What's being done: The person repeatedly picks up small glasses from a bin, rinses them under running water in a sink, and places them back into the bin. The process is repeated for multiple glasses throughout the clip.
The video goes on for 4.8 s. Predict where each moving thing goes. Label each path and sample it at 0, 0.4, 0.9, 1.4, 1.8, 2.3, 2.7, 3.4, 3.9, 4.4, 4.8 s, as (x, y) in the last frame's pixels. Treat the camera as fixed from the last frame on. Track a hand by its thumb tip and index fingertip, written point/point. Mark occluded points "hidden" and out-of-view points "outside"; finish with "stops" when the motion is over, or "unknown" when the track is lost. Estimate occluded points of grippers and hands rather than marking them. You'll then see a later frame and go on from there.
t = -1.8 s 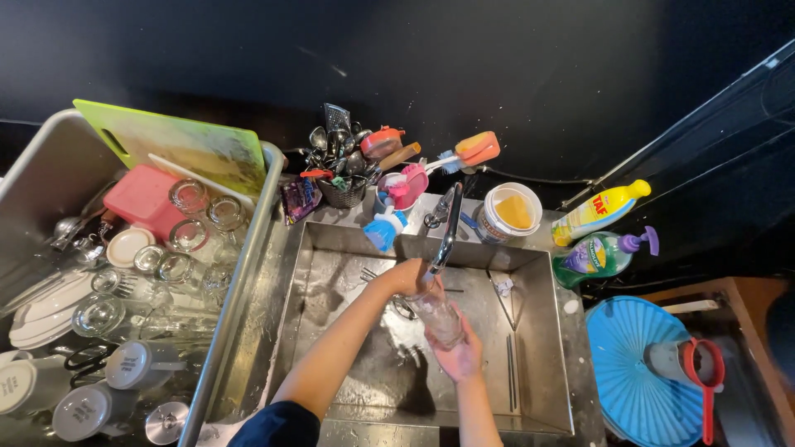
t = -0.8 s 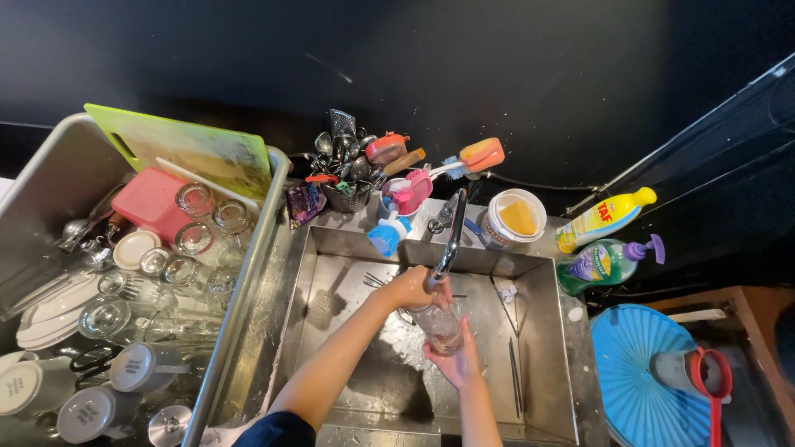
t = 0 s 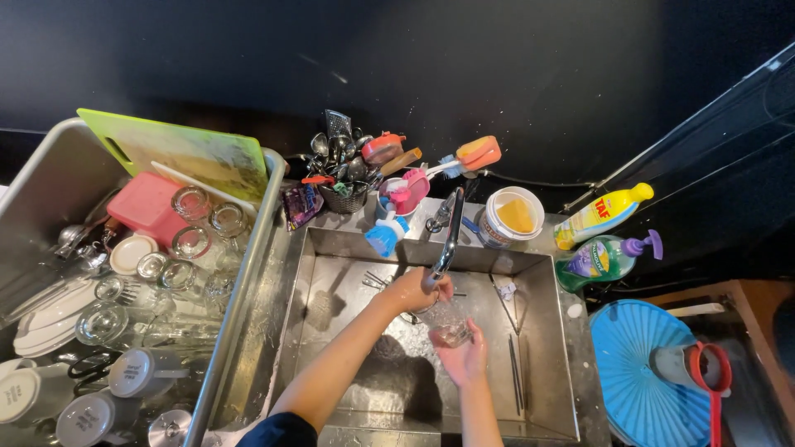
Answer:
clear drinking glass: (445, 323) (441, 320) (435, 316) (397, 282) (433, 290) (420, 326) (421, 276) (444, 309) (440, 305) (443, 314) (442, 312)
left hand: (435, 293)/(447, 299) (429, 291)/(442, 299) (420, 308)/(430, 309) (416, 285)/(404, 282) (432, 301)/(437, 290) (446, 281)/(441, 291) (406, 306)/(420, 294) (429, 282)/(444, 287) (421, 275)/(424, 282) (424, 289)/(427, 291) (442, 290)/(421, 289)
right hand: (466, 316)/(450, 315) (462, 321)/(446, 308) (458, 301)/(449, 303) (420, 254)/(398, 250) (435, 295)/(455, 278) (424, 310)/(433, 290) (436, 278)/(419, 278) (465, 308)/(459, 287) (459, 312)/(450, 295) (467, 300)/(439, 293) (465, 304)/(442, 296)

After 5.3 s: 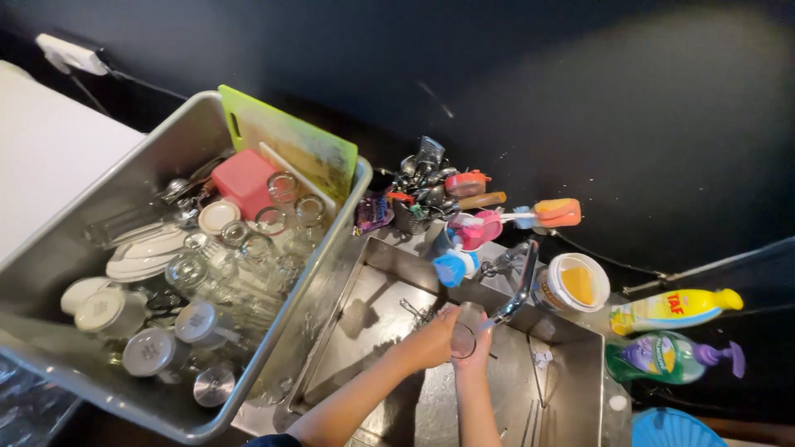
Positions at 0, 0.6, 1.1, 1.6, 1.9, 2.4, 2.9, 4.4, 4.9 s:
clear drinking glass: (466, 332) (473, 341) (352, 237) (198, 192) (177, 198) (183, 201) (186, 214) (170, 212) (170, 212)
clear drinking glass: (429, 334) (429, 334) (429, 334) hidden hidden hidden hidden (429, 337) (441, 309)
bunch of thin metal utensils: (414, 310) (414, 310) (414, 310) hidden hidden hidden hidden (420, 316) (434, 288)
left hand: (451, 346)/(457, 308) (320, 371)/(342, 333) (131, 342)/(105, 335) (131, 335)/(118, 333) (123, 334)/(120, 334) stops
right hand: (490, 316)/(466, 305) (459, 321)/(483, 326) (300, 273)/(330, 224) (150, 220)/(157, 173) (122, 227)/(118, 177) (144, 226)/(135, 189) (151, 234)/(145, 198) (423, 340)/(426, 338) (456, 301)/(461, 298)

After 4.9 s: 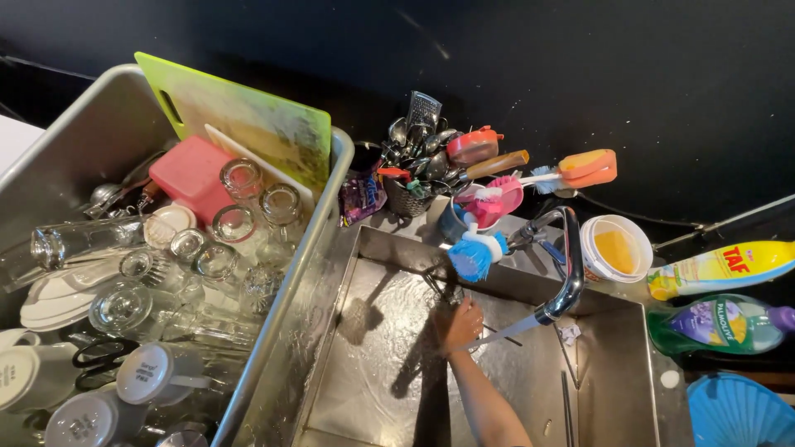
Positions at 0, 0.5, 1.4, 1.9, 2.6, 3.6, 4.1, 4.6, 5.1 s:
clear drinking glass: (450, 310) (447, 328) (450, 390) (500, 396) (484, 344) (507, 371) (526, 358) (489, 363) (497, 370)
bunch of thin metal utensils: (439, 287) (440, 320) (469, 378) (422, 367) (483, 439) stops
right hand: (466, 299)/(472, 295) (429, 341)/(449, 321) (444, 410)/(454, 373) (496, 405)/(514, 375) (476, 364)/(503, 331) (545, 363)/(527, 355) (554, 355)/(561, 336) (525, 368)/(526, 362) (525, 382)/(535, 373)

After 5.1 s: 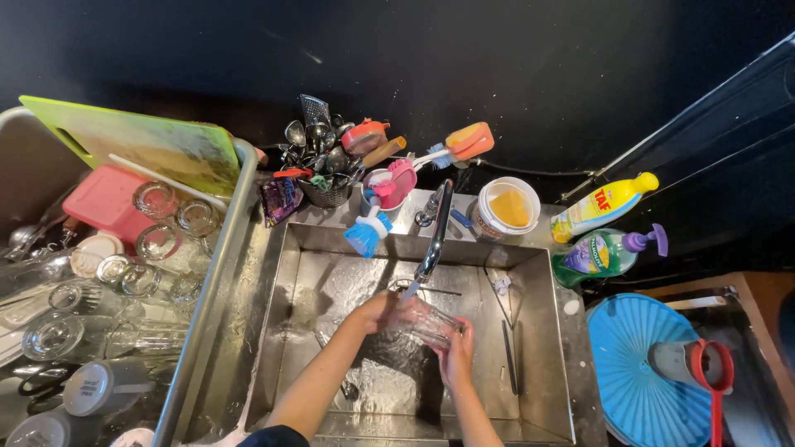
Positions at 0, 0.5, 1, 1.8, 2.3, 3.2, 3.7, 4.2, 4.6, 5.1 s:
clear drinking glass: (426, 323) (434, 322) (424, 312) (425, 310) (425, 319) (424, 323) (422, 309) (382, 290) (382, 290) (403, 323)
left hand: (419, 300)/(420, 305) (410, 310)/(409, 298) (405, 293)/(404, 292) (406, 290)/(403, 296) (426, 297)/(423, 297) (411, 300)/(429, 302) (392, 279)/(400, 273) (355, 295)/(364, 303) (373, 302)/(373, 317) (423, 281)/(410, 298)
right hand: (445, 328)/(455, 319) (466, 328)/(463, 319) (443, 327)/(446, 306) (439, 332)/(443, 303) (447, 309)/(421, 317) (445, 313)/(423, 320) (449, 301)/(445, 292) (376, 279)/(395, 250) (378, 294)/(379, 275) (398, 337)/(404, 314)

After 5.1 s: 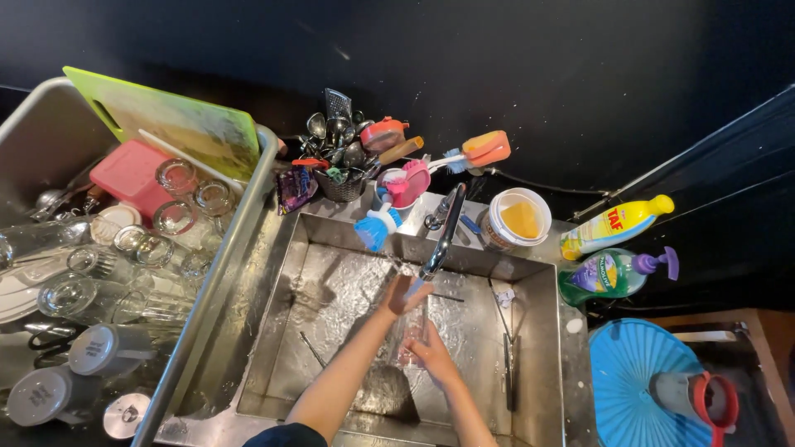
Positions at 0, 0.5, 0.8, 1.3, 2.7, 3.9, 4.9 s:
clear drinking glass: (411, 325) (413, 317) (404, 295) (404, 273) (392, 281) (391, 291) (2, 186)
left hand: (434, 285)/(420, 301) (429, 292)/(409, 253) (383, 298)/(401, 283) (317, 315)/(338, 302) (221, 400)/(256, 396) outside/(142, 431) (48, 433)/(19, 422)
right hand: (405, 338)/(413, 317) (418, 287)/(398, 293) (422, 274)/(405, 274) (409, 266)/(395, 259) (413, 285)/(390, 268) (404, 266)/(418, 270) outside/(24, 165)

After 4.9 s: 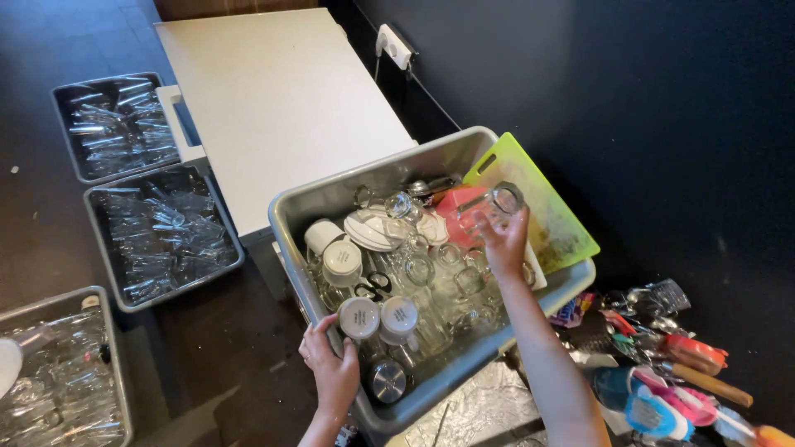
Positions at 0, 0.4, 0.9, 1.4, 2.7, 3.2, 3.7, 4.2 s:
clear drinking glass: (492, 206) (455, 192) (461, 198) (464, 195) (439, 163) (423, 178) stops
right hand: (478, 214)/(504, 199) (437, 199)/(473, 177) (446, 203)/(477, 183) (447, 204)/(474, 181) (428, 174)/(439, 155) (418, 192)/(426, 168) (422, 202)/(444, 163) (577, 397)/(576, 412)

